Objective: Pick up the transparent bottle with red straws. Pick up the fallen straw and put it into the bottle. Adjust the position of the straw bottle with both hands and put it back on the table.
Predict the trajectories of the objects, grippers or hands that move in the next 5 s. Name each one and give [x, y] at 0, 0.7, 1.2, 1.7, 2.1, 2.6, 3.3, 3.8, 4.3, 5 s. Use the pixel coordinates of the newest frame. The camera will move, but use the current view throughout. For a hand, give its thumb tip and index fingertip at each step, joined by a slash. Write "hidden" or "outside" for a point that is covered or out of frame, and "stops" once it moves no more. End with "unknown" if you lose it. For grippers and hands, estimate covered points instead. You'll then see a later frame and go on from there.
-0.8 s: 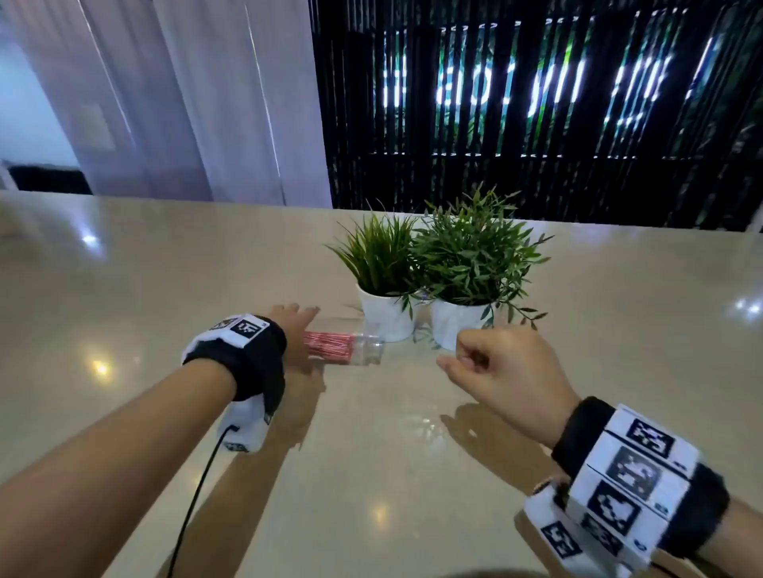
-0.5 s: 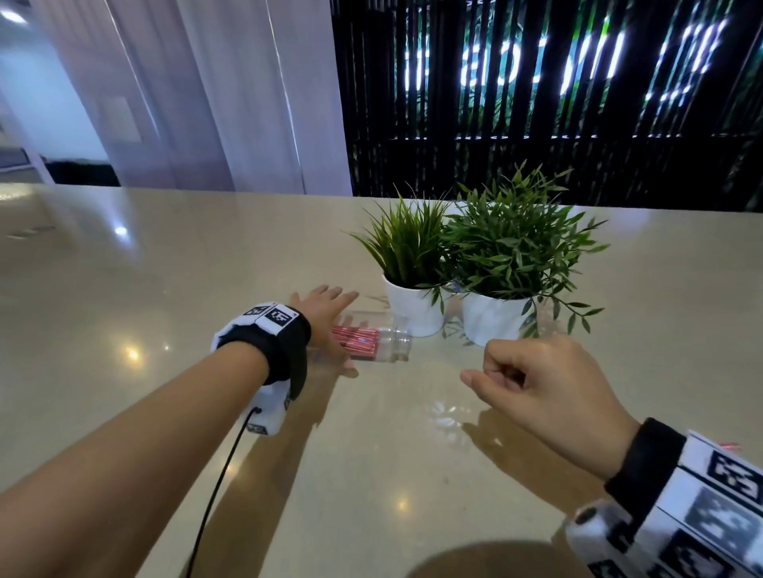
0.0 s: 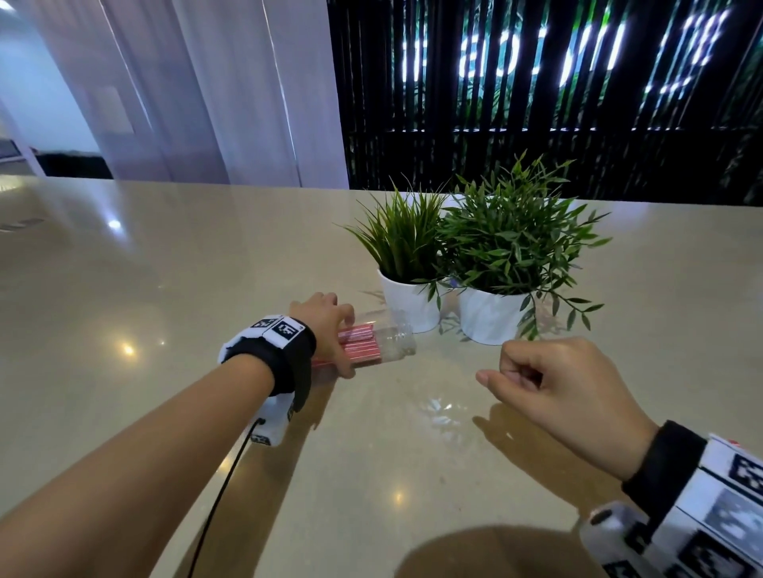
transparent bottle with red straws: [352, 346] [425, 333] [545, 356] [562, 366] [565, 360] [582, 369] [608, 371] [586, 360] [623, 355] [690, 326]
red striped straw: hidden [675, 450] [675, 450] [669, 445] [684, 417] outside [678, 223] hidden hidden hidden
left hand: [356, 375]/[352, 326] [456, 347]/[430, 300] [578, 360]/[543, 317] [592, 366]/[558, 327] [595, 358]/[556, 317] [615, 370]/[569, 326] [653, 397]/[602, 335] [633, 385]/[582, 330] [660, 336]/[604, 305] [656, 344]/[637, 275]
right hand: [482, 380]/[535, 398] [640, 416]/[655, 434] [657, 424]/[679, 436] [672, 435]/[661, 441] [671, 404]/[663, 410] [739, 196]/outside [660, 203]/[714, 122] [710, 177]/[677, 198] [650, 368]/[631, 290] [673, 358]/[735, 288]

